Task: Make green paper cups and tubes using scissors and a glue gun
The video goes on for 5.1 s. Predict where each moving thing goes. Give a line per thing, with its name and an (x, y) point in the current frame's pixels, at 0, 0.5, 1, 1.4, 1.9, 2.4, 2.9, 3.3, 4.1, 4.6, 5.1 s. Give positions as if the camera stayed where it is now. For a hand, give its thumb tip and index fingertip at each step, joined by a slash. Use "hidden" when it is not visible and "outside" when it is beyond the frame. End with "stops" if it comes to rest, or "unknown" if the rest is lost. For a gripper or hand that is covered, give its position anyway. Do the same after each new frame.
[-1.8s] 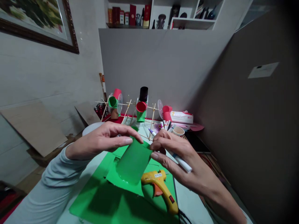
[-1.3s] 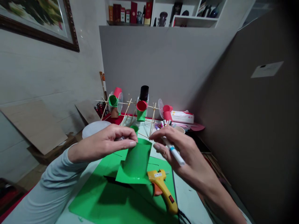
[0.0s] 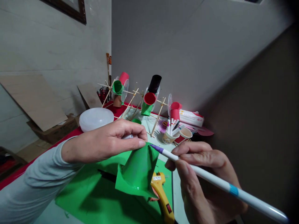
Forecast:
green paper tube with square base: (139, 169) (139, 170) (139, 170) (139, 171) (139, 172) (140, 171) (140, 172) (140, 172) (140, 181) (142, 174) (142, 170)
white marker with purple tip: (214, 180) (213, 179) (218, 181) (220, 184) (223, 187) (225, 188) (228, 189) (230, 189) (196, 181) (193, 177) (270, 180)
left hand: (150, 142)/(140, 150) (150, 144)/(140, 151) (150, 143)/(140, 151) (151, 144)/(140, 152) (151, 144)/(140, 152) (150, 144)/(141, 152) (149, 142)/(139, 150) (148, 142)/(139, 150) (147, 145)/(140, 149) (150, 149)/(148, 153) (149, 148)/(139, 152)
right hand: (177, 157)/(183, 164) (174, 159)/(181, 164) (177, 159)/(185, 167) (174, 163)/(186, 171) (175, 165)/(187, 173) (177, 165)/(188, 172) (180, 165)/(191, 172) (180, 165)/(193, 172) (168, 160)/(162, 163) (164, 160)/(163, 166) (241, 154)/(208, 143)

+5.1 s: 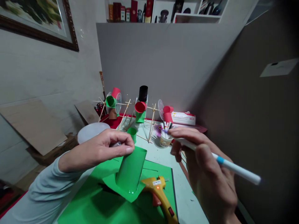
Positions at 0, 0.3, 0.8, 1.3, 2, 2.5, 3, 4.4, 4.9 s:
green paper tube with square base: (131, 172) (130, 174) (130, 173) (131, 175) (129, 176) (127, 178) (128, 180) (129, 180) (127, 182)
white marker with purple tip: (214, 157) (190, 165) (195, 166) (194, 168) (193, 169) (197, 170) (200, 171) (208, 177) (210, 179)
left hand: (136, 151)/(129, 156) (135, 151)/(129, 155) (137, 148)/(129, 152) (136, 148)/(130, 156) (136, 150)/(129, 157) (134, 149)/(129, 156) (135, 150)/(126, 157) (132, 148)/(126, 155) (129, 148)/(124, 154)
right hand: (197, 143)/(175, 138) (174, 156)/(163, 162) (168, 154)/(167, 161) (165, 158)/(167, 164) (163, 157)/(164, 161) (165, 164)/(168, 166) (165, 162)/(169, 164) (167, 165)/(171, 169) (167, 166)/(171, 168)

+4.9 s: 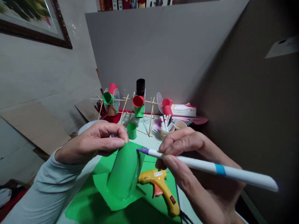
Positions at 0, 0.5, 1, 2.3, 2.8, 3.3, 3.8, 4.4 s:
green paper tube with square base: (124, 174) (126, 176) (129, 175) (130, 171) (131, 172) (132, 171) (133, 172) (136, 173)
white marker with purple tip: (207, 167) (221, 163) (179, 162) (204, 170) (206, 166) (206, 167) (209, 167) (246, 159)
left hand: (125, 141)/(121, 148) (124, 140)/(121, 148) (129, 142)/(126, 148) (133, 146)/(126, 152) (132, 148)/(126, 153) (131, 149)/(125, 155) (130, 147)/(123, 154) (126, 144)/(122, 152)
right hand: (163, 156)/(167, 158) (175, 140)/(166, 139) (154, 153)/(152, 162) (163, 154)/(162, 161) (161, 151)/(162, 156) (162, 151)/(162, 158) (163, 154)/(166, 159) (196, 137)/(190, 147)

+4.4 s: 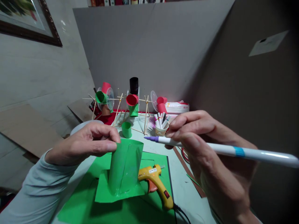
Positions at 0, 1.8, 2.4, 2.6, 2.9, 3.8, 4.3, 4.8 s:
green paper tube with square base: (124, 170) (140, 142) (138, 139) stops
white marker with purple tip: (222, 149) (264, 138) (275, 142) (282, 137) hidden hidden hidden hidden
clear marker cap: hidden hidden hidden hidden (130, 134) (131, 159) (135, 158) (133, 155)
left hand: (116, 143)/(113, 151) (135, 134)/(133, 137) (138, 136)/(138, 133) (137, 133)/(137, 129) (135, 136)/(137, 133) (142, 171)/(135, 155) (143, 164)/(142, 146) (139, 156)/(139, 148)
right hand: (180, 132)/(174, 141) (236, 116)/(229, 131) (225, 115)/(218, 130) (226, 113)/(218, 130) (213, 113)/(201, 129) (177, 131)/(173, 152) (167, 138)/(164, 156) (143, 143)/(148, 153)

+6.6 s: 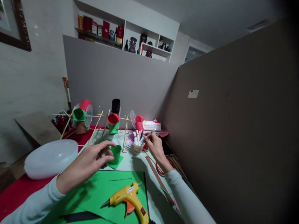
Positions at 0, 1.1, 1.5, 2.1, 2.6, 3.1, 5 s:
green paper tube with square base: (115, 156) (112, 157) (118, 147) (117, 152) (93, 163) (89, 175) hidden
white marker with purple tip: (148, 136) (142, 139) stops
left hand: (114, 154)/(115, 148) (102, 141)/(96, 149) (103, 143)/(100, 146) (113, 154)/(108, 159) (88, 175)/(82, 177) (80, 184)/(79, 182) unknown
right hand: (142, 138)/(143, 134) (116, 159)/(116, 153) (124, 149)/(125, 145) (126, 153)/(125, 148) (139, 168)/(137, 163) (134, 176)/(129, 173) (158, 168)/(160, 162)

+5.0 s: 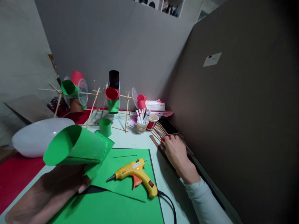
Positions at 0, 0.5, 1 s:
green paper tube with square base: hidden (77, 153) (75, 160)
right hand: (163, 145)/(165, 140) (166, 144)/(167, 140) (175, 143)/(172, 143)

